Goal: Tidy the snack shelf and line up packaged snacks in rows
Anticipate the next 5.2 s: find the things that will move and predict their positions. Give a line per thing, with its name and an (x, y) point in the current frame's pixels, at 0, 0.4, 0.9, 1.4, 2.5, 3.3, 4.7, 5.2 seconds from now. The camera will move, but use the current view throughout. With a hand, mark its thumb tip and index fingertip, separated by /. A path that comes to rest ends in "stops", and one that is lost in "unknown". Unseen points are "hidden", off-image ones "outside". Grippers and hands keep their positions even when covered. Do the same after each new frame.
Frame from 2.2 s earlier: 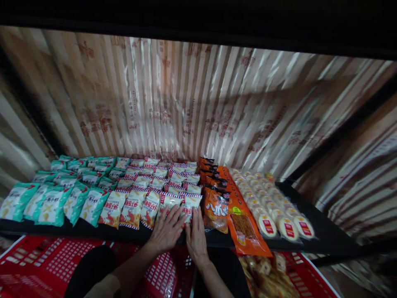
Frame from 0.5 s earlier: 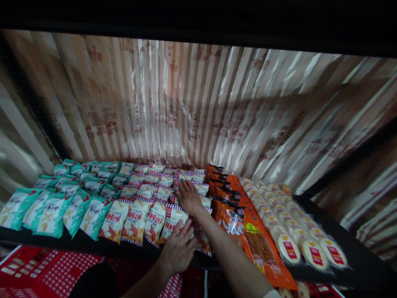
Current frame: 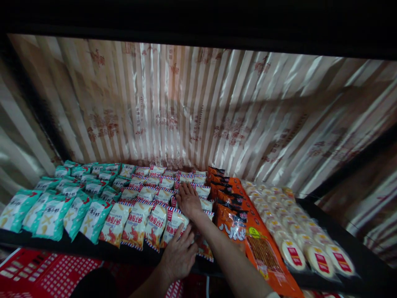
right hand: (177, 195)/(179, 186) (175, 189)/(176, 180) (173, 188)/(177, 179) (173, 188)/(177, 179) (172, 183)/(174, 176) (168, 185)/(166, 179) (157, 178)/(159, 172) (152, 176)/(155, 173)

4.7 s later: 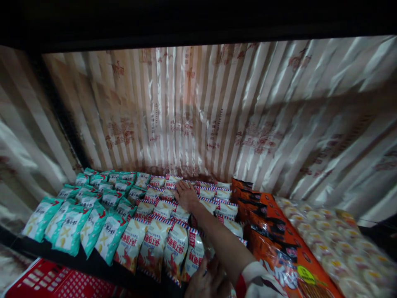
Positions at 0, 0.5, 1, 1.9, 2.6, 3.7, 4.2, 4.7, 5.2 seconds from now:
right hand: (174, 192)/(176, 184) (169, 188)/(171, 184) (168, 188)/(170, 181) (211, 215)/(218, 203) (210, 216)/(214, 204) (205, 216)/(203, 205) (202, 208)/(201, 196) unknown

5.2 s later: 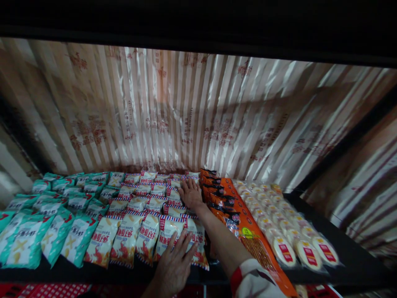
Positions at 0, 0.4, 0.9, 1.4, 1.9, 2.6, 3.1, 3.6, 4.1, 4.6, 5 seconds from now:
white shrimp snack bag with striped edges: (197, 242) (197, 242) (197, 242) (197, 242) (197, 242) (200, 243) (196, 232) (194, 231) (197, 244) stops
left hand: (190, 261)/(198, 244) (191, 260)/(198, 244) (191, 263)/(196, 247) (189, 262)/(199, 246) (177, 278)/(174, 257) (190, 263)/(196, 244) stops
right hand: (179, 189)/(183, 180) (180, 190)/(183, 182) (185, 202)/(187, 190) (205, 280)/(205, 256) (202, 276)/(205, 250) (199, 247)/(206, 230) (198, 230)/(205, 221) (198, 226)/(204, 217) (195, 212)/(203, 203) (192, 212)/(199, 201) (188, 204)/(196, 193)

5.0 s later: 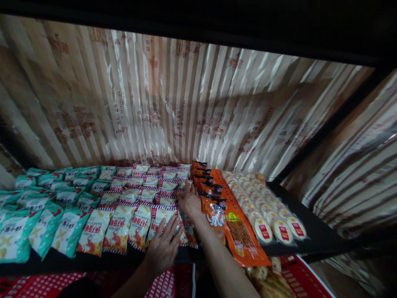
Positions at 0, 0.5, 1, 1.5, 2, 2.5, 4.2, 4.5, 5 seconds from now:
right hand: (179, 193)/(187, 183) (179, 191)/(186, 181) (179, 190)/(188, 180) (178, 189)/(188, 180) (177, 186)/(185, 176) (176, 176)/(184, 169) unknown

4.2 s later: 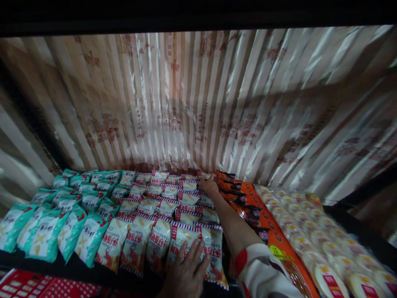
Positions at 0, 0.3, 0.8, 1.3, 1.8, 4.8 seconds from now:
orange snack bag with white lettering: (267, 269) (267, 269) (267, 269) (257, 267) (255, 264) (250, 260)
left hand: (204, 275)/(209, 257) (204, 278)/(210, 257) (204, 281)/(211, 261) (205, 283)/(214, 267) (210, 290)/(216, 271) (231, 288)/(247, 283)

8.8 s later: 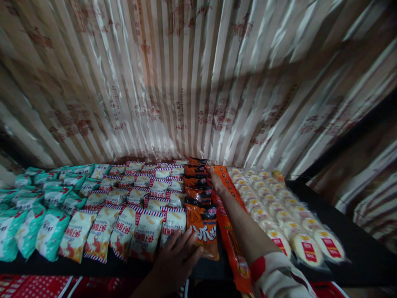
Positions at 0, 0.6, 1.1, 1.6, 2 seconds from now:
long orange packet of snack sticks: (238, 252) (253, 264) (260, 275) outside outside
left hand: (192, 259)/(201, 250) (192, 261)/(202, 252) (193, 268)/(205, 255) outside/(224, 290) outside
right hand: (211, 166)/(202, 168) (252, 205)/(240, 198) (267, 240)/(255, 224) (277, 297)/(260, 274) outside

